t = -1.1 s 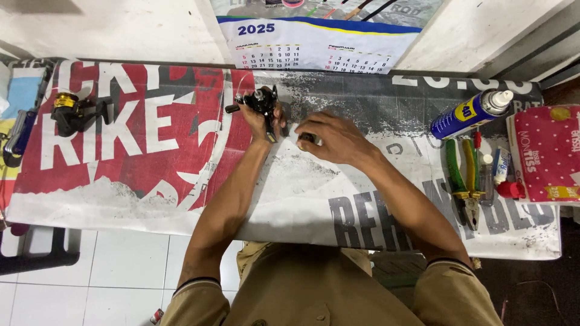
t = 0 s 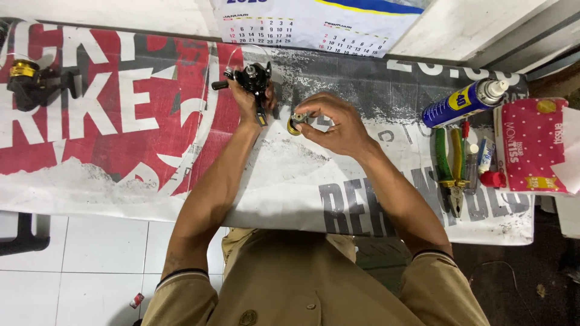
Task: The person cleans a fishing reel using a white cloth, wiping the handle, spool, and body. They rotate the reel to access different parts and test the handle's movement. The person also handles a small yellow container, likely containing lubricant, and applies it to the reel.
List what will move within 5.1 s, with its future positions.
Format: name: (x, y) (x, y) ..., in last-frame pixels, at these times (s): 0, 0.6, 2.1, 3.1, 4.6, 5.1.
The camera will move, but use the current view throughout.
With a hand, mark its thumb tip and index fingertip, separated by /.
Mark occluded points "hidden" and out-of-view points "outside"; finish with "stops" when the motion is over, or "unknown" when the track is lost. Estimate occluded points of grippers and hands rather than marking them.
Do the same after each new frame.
black spinning fishing reel: (253, 81) (258, 84) (286, 105) stops
small silver reel part: (300, 118) (299, 79) (294, 80) hidden hidden hidden
left hand: (231, 73)/(265, 89) (237, 73)/(266, 81) (281, 84)/(291, 83) (278, 87)/(290, 82) (283, 79)/(287, 88) (283, 78)/(296, 82)
right hand: (299, 128)/(296, 111) (296, 93)/(297, 69) (296, 86)/(292, 69) (294, 87)/(294, 79) (295, 81)/(293, 78) (292, 80)/(290, 77)

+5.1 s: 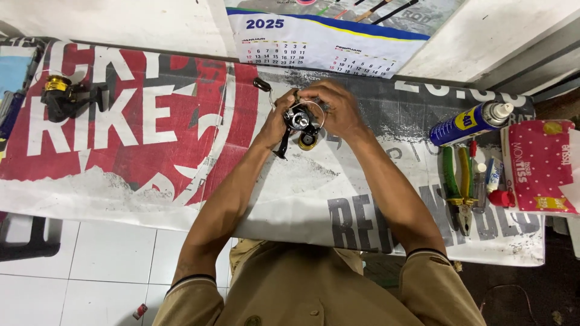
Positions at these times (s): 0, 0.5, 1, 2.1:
left hand: (296, 97)/(308, 100) (287, 101)/(297, 102) (294, 94)/(304, 101) (298, 97)/(308, 101)

